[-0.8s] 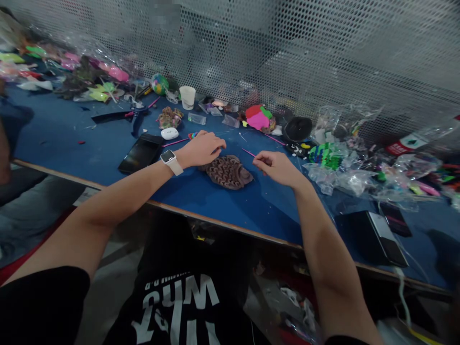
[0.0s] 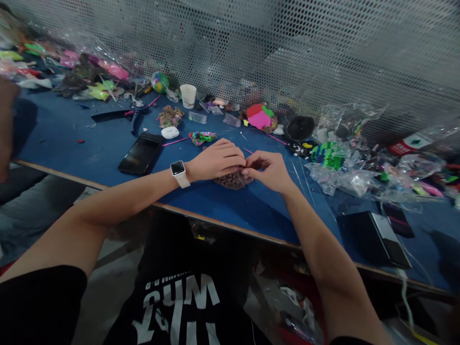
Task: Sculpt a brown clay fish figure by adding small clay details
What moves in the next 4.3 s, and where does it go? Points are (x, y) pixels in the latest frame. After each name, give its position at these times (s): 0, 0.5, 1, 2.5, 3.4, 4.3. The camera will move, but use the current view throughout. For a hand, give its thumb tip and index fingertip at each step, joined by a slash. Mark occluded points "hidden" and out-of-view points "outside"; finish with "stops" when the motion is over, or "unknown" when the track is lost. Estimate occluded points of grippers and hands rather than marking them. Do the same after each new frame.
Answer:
left hand: (241, 168)/(243, 168) (239, 160)/(241, 159) (241, 162)/(242, 158) (237, 159)/(241, 153) (239, 160)/(241, 156) (239, 159)/(241, 158)
right hand: (236, 173)/(247, 168) (239, 163)/(245, 162) stops

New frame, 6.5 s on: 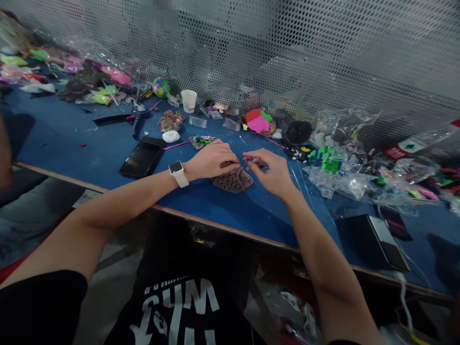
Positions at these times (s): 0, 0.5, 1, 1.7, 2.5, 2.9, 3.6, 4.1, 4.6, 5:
left hand: (238, 165)/(235, 166) (238, 163)/(235, 164) (238, 164)/(234, 166) (238, 165)/(234, 167) (237, 164)/(234, 166) (237, 164)/(234, 166) (236, 164)/(231, 168) (235, 165)/(231, 168) (228, 148)/(219, 155) (229, 149)/(218, 157)
right hand: (249, 162)/(241, 159) (251, 181)/(246, 185) (249, 182)/(245, 186) (248, 186)/(249, 186) (249, 186)/(244, 189) (250, 185)/(248, 190) (251, 184)/(250, 186) stops

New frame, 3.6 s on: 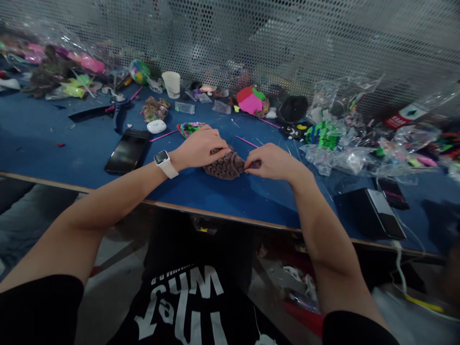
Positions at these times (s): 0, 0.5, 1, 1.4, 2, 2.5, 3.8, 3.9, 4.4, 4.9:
multicolored flat clay piece: (190, 128) (190, 128) hidden hidden hidden hidden hidden hidden (192, 124) (194, 118)
left hand: (228, 150)/(224, 154) (227, 151)/(225, 155) (219, 133)/(210, 143) (220, 135)/(209, 145) (221, 135)/(211, 145) (221, 136)/(211, 146) (200, 142)/(199, 142) (206, 142)/(205, 141) (226, 150)/(228, 152) (197, 126)/(196, 127)
right hand: (247, 169)/(246, 172) (246, 169)/(246, 173) (245, 168)/(243, 172) (247, 168)/(245, 172) (245, 170)/(242, 173) (243, 170)/(241, 173) (238, 157)/(234, 160) (236, 154)/(232, 153) (229, 151)/(227, 149) (250, 139)/(249, 139)

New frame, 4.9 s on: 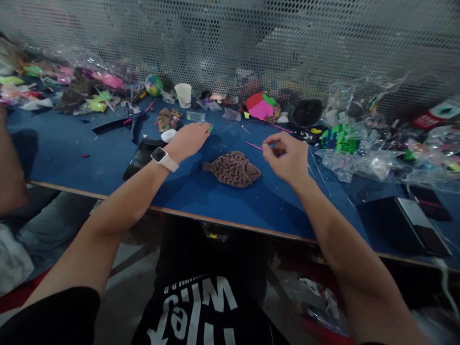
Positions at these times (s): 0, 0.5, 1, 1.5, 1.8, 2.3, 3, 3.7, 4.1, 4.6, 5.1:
brown clay fish figure: (233, 170) (233, 170) (233, 170) (234, 168) (233, 166) (233, 167) (234, 170) (233, 168) (235, 169) (236, 169) (240, 151)
multicolored flat clay piece: (208, 128) (200, 136) stops
left hand: (208, 134)/(207, 135) (209, 145)/(213, 150) (221, 144)/(219, 150) (230, 143)/(225, 153) (236, 142)/(231, 149) (241, 140)/(222, 153) (241, 138)/(221, 153) (237, 148)/(213, 153) (242, 153)/(219, 158) (243, 165)/(232, 162) (242, 154)/(233, 147)
right hand: (262, 146)/(262, 146) (255, 151)/(254, 150) (255, 150)/(253, 157) (253, 154)/(253, 160) (253, 150)/(252, 150) (252, 148)/(255, 153) (252, 154)/(248, 155) (254, 155)/(248, 157) (255, 153)/(245, 147) (258, 154)/(251, 146) (284, 129)/(282, 130)

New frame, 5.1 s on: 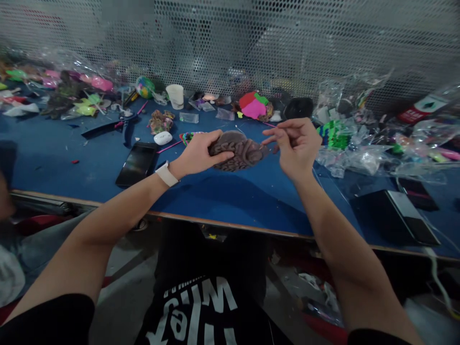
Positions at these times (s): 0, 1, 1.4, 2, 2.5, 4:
brown clay fish figure: (234, 152) (227, 139) (227, 143) (230, 147) (230, 186) (231, 187)
left hand: (236, 155)/(226, 148) (227, 131)/(225, 131) (228, 133)/(227, 129) (230, 136)/(231, 136) (242, 164)/(240, 165) (203, 154)/(202, 157)
right hand: (275, 128)/(274, 129) (270, 132)/(263, 128) (258, 138)/(261, 144) (252, 144)/(247, 145) (252, 148)/(251, 152) (251, 143)/(253, 144)

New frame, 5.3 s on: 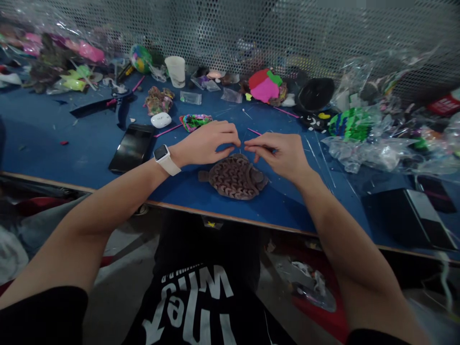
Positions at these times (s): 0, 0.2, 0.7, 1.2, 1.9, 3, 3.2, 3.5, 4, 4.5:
left hand: (232, 148)/(238, 149) (231, 148)/(237, 149) (232, 149)/(237, 150) (231, 147)/(235, 150) (231, 147)/(234, 150) (246, 147)/(250, 145) (247, 149)/(251, 146) (247, 149)/(252, 146) (246, 144)/(251, 143) (246, 145)/(250, 146)
right hand: (246, 148)/(242, 150) (243, 151)/(246, 154) (248, 151)/(242, 155) (246, 154)/(242, 151) (247, 156)/(244, 158) (243, 151)/(252, 144) (244, 153)/(254, 144) (248, 151)/(256, 143) (247, 151)/(254, 145) (245, 155)/(255, 149)

